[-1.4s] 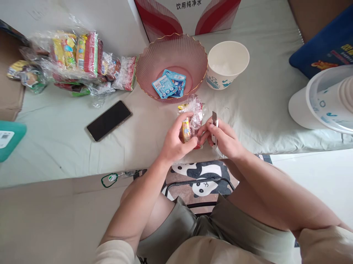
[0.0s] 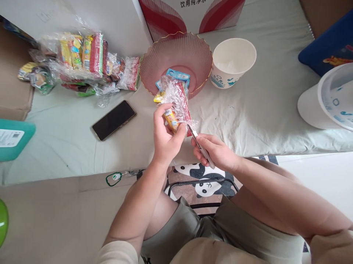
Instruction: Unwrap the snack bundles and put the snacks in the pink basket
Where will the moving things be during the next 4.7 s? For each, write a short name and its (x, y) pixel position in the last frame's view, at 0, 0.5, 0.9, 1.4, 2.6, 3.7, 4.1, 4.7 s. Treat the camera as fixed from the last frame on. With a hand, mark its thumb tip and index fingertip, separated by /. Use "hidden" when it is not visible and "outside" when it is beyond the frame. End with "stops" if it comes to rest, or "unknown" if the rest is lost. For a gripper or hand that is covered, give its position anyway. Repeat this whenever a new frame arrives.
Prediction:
white utility knife: (202, 148) (208, 127) (226, 117) (234, 123) stops
bunch of yellow, brown and red snack bars: (174, 105) (152, 104) (179, 109) (174, 108) (197, 144) (184, 126) (188, 125) (198, 128)
clear plastic wrap: (175, 98) (148, 99) (177, 105) (176, 114) (198, 145) (213, 134) (202, 126) (204, 120)
left hand: (188, 122)/(171, 106) (152, 114)/(134, 94) (166, 118)/(168, 101) (171, 114)/(157, 93) (200, 136)/(210, 129) (177, 116)/(193, 111) (183, 119)/(197, 117) (190, 121)/(201, 126)
right hand: (190, 136)/(193, 146) (205, 129)/(204, 134) (216, 120)/(215, 111) (203, 144)/(199, 152) (227, 112)/(222, 118) (229, 109)/(228, 110) (214, 132)/(209, 133) (199, 129)/(203, 130)

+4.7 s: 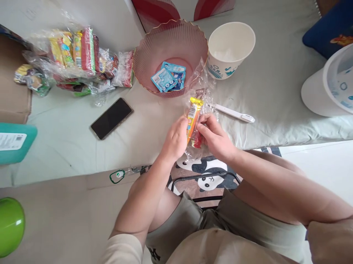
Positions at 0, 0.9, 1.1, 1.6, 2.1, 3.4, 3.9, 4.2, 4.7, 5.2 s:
bunch of yellow, brown and red snack bars: (196, 122) (207, 127) (207, 122) (219, 127) (179, 54) (172, 70) stops
clear plastic wrap: (201, 114) (190, 125) (169, 125) (158, 116) (162, 124) (189, 125) (189, 125) (187, 126) (189, 130) (180, 127)
left hand: (186, 115)/(198, 120) (179, 123)/(189, 106) (140, 112)/(155, 100) (102, 115)/(114, 102) (127, 114)/(141, 104) (149, 102)/(154, 111) (157, 104)/(157, 113) (157, 106)/(157, 113) (158, 112)/(160, 116) (147, 106)/(147, 111)
right hand: (196, 124)/(200, 124) (196, 125)/(199, 116) (199, 126)/(197, 116) (216, 137)/(197, 118) (172, 28)/(179, 11) (222, 102)/(222, 110) (223, 100)/(221, 109) (215, 113)/(220, 95) (223, 99)/(219, 106) (211, 119)/(218, 103)

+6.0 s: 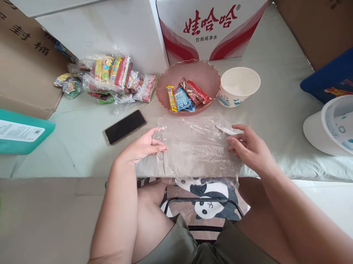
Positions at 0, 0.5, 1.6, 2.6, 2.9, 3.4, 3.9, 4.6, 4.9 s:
clear plastic wrap: (197, 148) (183, 147) (199, 135) (193, 135) (196, 134) (197, 135) (199, 136) (202, 147) (202, 148)
left hand: (168, 146)/(162, 130) (138, 123)/(131, 121) (155, 118)/(147, 123) (169, 140)/(162, 128) (176, 152)/(177, 139) (174, 152)/(176, 137) (173, 149)/(175, 141) (171, 162)/(169, 168) (173, 173)/(172, 179)
right hand: (228, 139)/(229, 130) (231, 145)/(228, 129) (238, 128)/(247, 134) (222, 152)/(220, 141) (222, 149)/(216, 144) (228, 142)/(226, 146) (233, 145)/(230, 148) (233, 155)/(235, 156) (231, 155)/(232, 156)

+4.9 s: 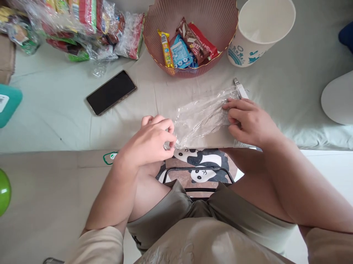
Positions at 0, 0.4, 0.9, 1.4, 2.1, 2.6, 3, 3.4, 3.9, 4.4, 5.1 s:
clear plastic wrap: (202, 118) (199, 117) (195, 124) (195, 124) (195, 130) (196, 114) (201, 118) (209, 127) (197, 125) (204, 118) (201, 118)
left hand: (169, 145)/(168, 151) (171, 117)/(168, 108) (170, 133)/(164, 133) (167, 128)/(165, 131) (181, 135)/(178, 127) (184, 111)/(178, 111) (192, 110)/(189, 118) (192, 114)/(195, 127) (166, 121)/(188, 99) (195, 112)/(194, 105) (185, 112)/(182, 100)
right hand: (233, 126)/(234, 127) (223, 119)/(228, 128) (228, 125)/(223, 123) (219, 114)/(215, 98) (213, 105)/(201, 100) (224, 105)/(235, 78) (214, 118)/(219, 89) (240, 114)/(231, 112) (217, 127)/(227, 89) (220, 111)/(233, 89) (213, 116)/(215, 96)

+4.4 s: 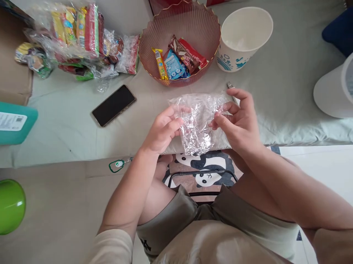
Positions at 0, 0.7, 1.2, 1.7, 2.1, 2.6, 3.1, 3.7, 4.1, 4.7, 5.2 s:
clear plastic wrap: (197, 122) (195, 123) (202, 109) (201, 128) (201, 109) (201, 114) (203, 121) (198, 114) (198, 109) (200, 122) (209, 113)
left hand: (187, 119)/(188, 111) (179, 119)/(176, 108) (187, 109)/(186, 113) (189, 125)/(182, 125) (182, 104)/(186, 107) (194, 115)/(190, 117) (178, 109)/(179, 113) (188, 121)/(184, 105) (191, 115)/(181, 104) (196, 108)/(189, 116) (199, 113)/(195, 109)
right hand: (212, 115)/(222, 94) (205, 120)/(207, 101) (214, 108)/(221, 94) (230, 99)/(224, 95) (204, 118)/(209, 121) (207, 116)/(202, 115) (221, 112)/(217, 115) (206, 121)/(208, 110) (206, 114)/(214, 110) (206, 110)/(210, 118) (218, 104)/(220, 115)

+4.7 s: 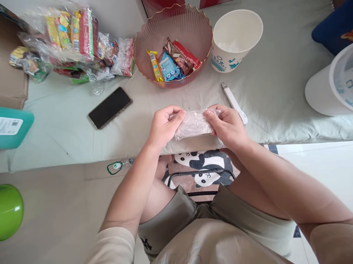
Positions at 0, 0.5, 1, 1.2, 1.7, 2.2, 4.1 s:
clear plastic wrap: (195, 123) (203, 113) (200, 117) (203, 122) (198, 112) (201, 107) hidden
plastic-wrapped red and yellow snack bundle: (84, 32) (84, 32) (84, 32) (84, 32) (84, 32) (84, 32) (67, 37)
left hand: (191, 110)/(185, 117) (193, 114)/(190, 111) (201, 115)/(204, 113) (201, 116)/(203, 123) (195, 112)/(189, 104) (206, 121)/(195, 104) (106, 106)/(107, 111)
right hand: (200, 111)/(205, 119) (211, 105)/(214, 115) (204, 111)/(211, 108) (202, 114)/(206, 108) (202, 111)/(210, 103) (208, 109)/(220, 104) (77, 47)/(82, 41)

